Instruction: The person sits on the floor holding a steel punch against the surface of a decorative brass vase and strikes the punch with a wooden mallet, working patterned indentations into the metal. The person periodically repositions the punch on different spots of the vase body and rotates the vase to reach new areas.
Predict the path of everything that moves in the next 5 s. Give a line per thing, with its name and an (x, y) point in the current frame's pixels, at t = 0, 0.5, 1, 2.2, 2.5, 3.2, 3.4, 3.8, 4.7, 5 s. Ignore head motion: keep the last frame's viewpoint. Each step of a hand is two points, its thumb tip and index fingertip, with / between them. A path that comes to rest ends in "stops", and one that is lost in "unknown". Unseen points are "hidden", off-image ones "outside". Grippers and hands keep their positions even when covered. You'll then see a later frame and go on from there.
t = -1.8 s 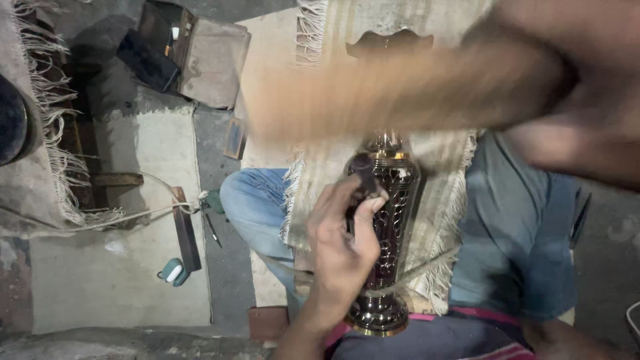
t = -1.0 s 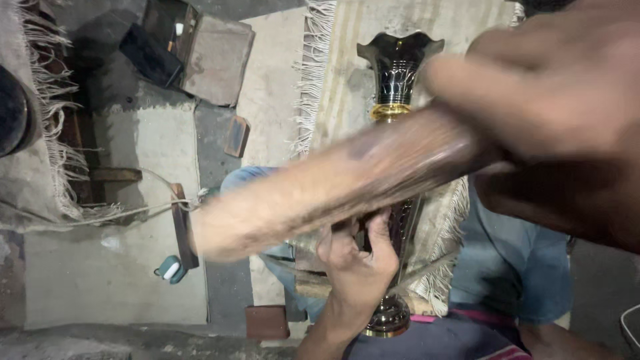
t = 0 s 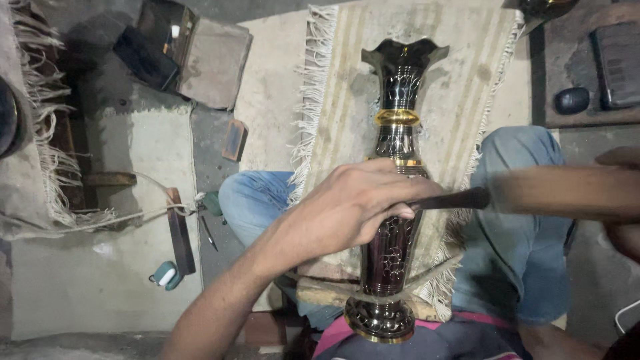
wooden mallet stick: (570, 192) (614, 235) (615, 185) (427, 90) (466, 74) (401, 136) (398, 138) (424, 99) (568, 137) (524, 141)
dark steel punch: (448, 201) (453, 228) (451, 213) (384, 176) (384, 179) (354, 192) (350, 192) (363, 184) (409, 198) (372, 182)
left hand: (412, 217)/(440, 188) (404, 224)/(446, 210) (404, 209)/(449, 196) (380, 200)/(380, 178) (381, 200)/(381, 179) (373, 203)/(367, 197) (376, 205)/(367, 198) (381, 199)/(367, 180) (381, 213)/(396, 187) (381, 203)/(379, 185)
right hand: (560, 187)/(585, 178) (568, 239)/(595, 212) (578, 213)/(607, 188) (468, 137)/(442, 44) (485, 137)/(456, 51) (439, 146)/(377, 95) (443, 155)/(393, 111) (465, 106)/(445, 53) (547, 122)/(551, 127) (574, 114)/(573, 113)

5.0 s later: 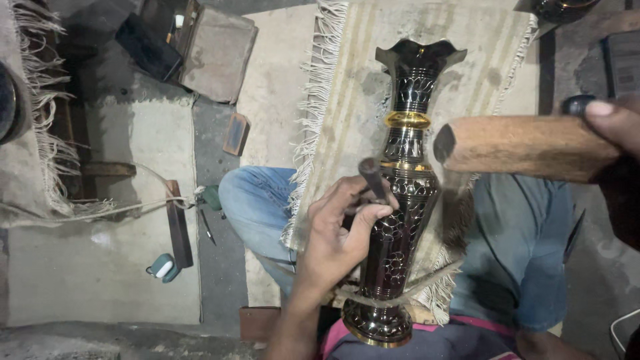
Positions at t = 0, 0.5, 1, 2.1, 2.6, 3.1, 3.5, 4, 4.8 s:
wooden mallet stick: (530, 147) (428, 146) (427, 133) (480, 157) (586, 266) (571, 200) (444, 130) (461, 145) (457, 158)
dark steel punch: (375, 183) (375, 191) (349, 192) (398, 206) (465, 252) (381, 205) (362, 204) (320, 190) (327, 76)
black and gold brass vase: (401, 193) (401, 193) (401, 193) (401, 193) (401, 193) (401, 193) (401, 193) (401, 193) (400, 180)
left hand: (383, 205)/(382, 186) (381, 202)/(372, 191) (375, 209)/(360, 190) (391, 218)/(391, 199) (397, 234)/(450, 232) (388, 223)/(383, 196) (382, 215)/(371, 206) (354, 201)/(336, 189) (351, 90)/(336, 70)
right hand: (582, 122)/(581, 120) (497, 151)/(470, 104) (508, 133)/(469, 101) (545, 136)/(538, 114) (580, 241)/(574, 225) (542, 243)/(582, 167) (508, 188)/(469, 131) (506, 186)/(475, 101) (427, 195)/(435, 142)

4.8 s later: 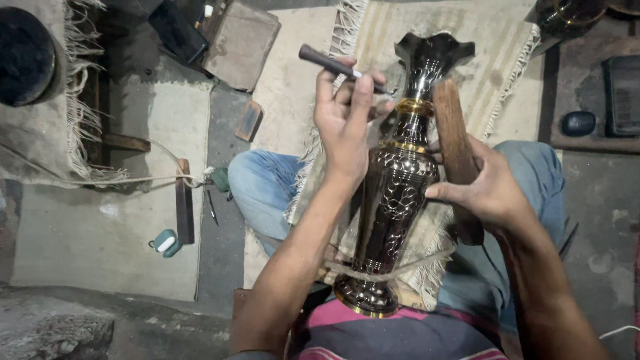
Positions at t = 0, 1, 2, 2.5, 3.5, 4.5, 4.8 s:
wooden mallet stick: (458, 160) (466, 131) (479, 94) (544, 103) hidden hidden hidden
dark steel punch: (342, 69) (366, 193) (372, 180) (333, 192) (481, 234) (474, 225) (475, 224)
left hand: (364, 83)/(351, 65) (385, 209)/(373, 196) (383, 203)/(377, 179) (358, 208)/(345, 186) (372, 252)/(380, 252) (349, 235)/(352, 227) (349, 235)/(352, 226)
right hand: (426, 192)/(438, 144) (523, 181)/(512, 96) (499, 148)/(493, 66) (516, 163)/(565, 113) (434, 237)/(440, 223) (423, 230)/(426, 216) (425, 229)/(429, 216)

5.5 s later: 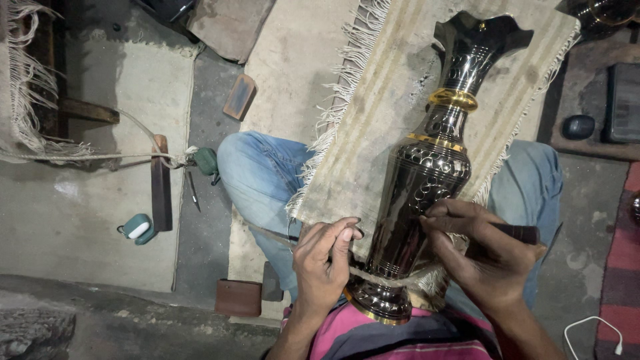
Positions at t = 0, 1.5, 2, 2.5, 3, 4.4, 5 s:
wooden mallet stick: hidden hidden hidden hidden (535, 266) (595, 203) (481, 100)
dark steel punch: (485, 227) (486, 239) (483, 241) (479, 242) (463, 262) (379, 185) (374, 185)
left hand: (350, 229)/(354, 219) (349, 228)/(354, 218) (351, 229)/(355, 218) (347, 228)/(352, 218) (401, 275)/(402, 251) (396, 204)/(389, 185) (395, 204)/(386, 195)
right hand: (433, 229)/(435, 217) (433, 241)/(440, 237) (433, 242)/(440, 237) (435, 249)/(440, 240) (432, 280)/(424, 230) (523, 213)/(550, 204) (570, 137)/(535, 70)

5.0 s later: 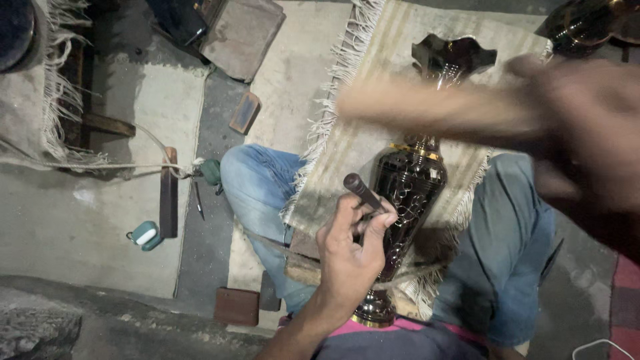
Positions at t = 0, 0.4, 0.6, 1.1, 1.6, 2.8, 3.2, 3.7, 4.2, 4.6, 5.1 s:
wooden mallet stick: (455, 112) (418, 163) (441, 156) (521, 147) (597, 213) (563, 165) (394, 112) (401, 175) (413, 168) (413, 189) (385, 154)
dark steel punch: (366, 195) (371, 209) (383, 208) (412, 200) (454, 224) (367, 202) (368, 200) (362, 216) (361, 214) (364, 226) (361, 215)
left hand: (386, 213)/(378, 205) (385, 215)/(377, 211) (390, 215)/(384, 209) (398, 219)/(401, 198) (403, 232)/(437, 213) (385, 221)/(376, 211) (380, 217)/(378, 207) (378, 220)/(371, 214) (383, 224)/(373, 215) (380, 223)/(367, 219) (378, 224)/(371, 213)
right hand: (549, 148)/(511, 86) (529, 152)/(477, 99) (542, 162)/(506, 111) (550, 163)/(536, 134) (557, 231)/(564, 211) (538, 216)/(549, 177) (456, 143)/(422, 65) (500, 169)/(442, 110) (522, 164)/(477, 109) (487, 184)/(419, 90) (520, 186)/(479, 121)

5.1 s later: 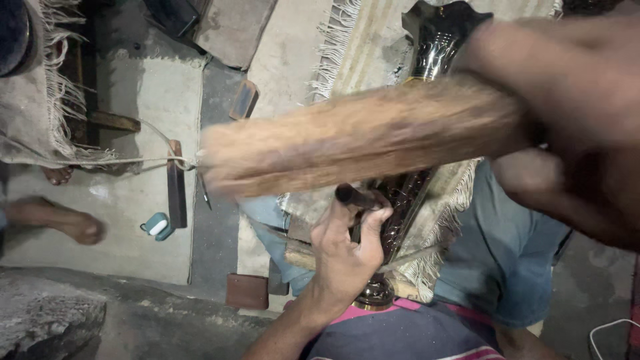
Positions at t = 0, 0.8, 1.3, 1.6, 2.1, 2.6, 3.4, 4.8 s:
wooden mallet stick: (375, 135) (489, 130) (596, 157) (552, 187) (548, 272) (544, 171) (375, 162) (582, 135)
dark steel punch: (360, 199) (390, 189) (421, 193) (444, 209) (454, 260) (358, 198) (356, 208) (403, 199)
left hand: (378, 207)/(370, 196) (388, 210)/(382, 196) (393, 218)/(407, 188) (389, 223)/(430, 204) (389, 230)/(441, 238) (375, 214)/(369, 207) (371, 212)/(362, 203) (375, 224)/(392, 191)
right hand: (526, 161)/(479, 94) (556, 154)/(528, 116) (554, 196)/(546, 162) (521, 220)/(535, 213) (515, 250)/(546, 254) (514, 198)/(541, 163) (505, 178)/(436, 105) (511, 180)/(518, 132)

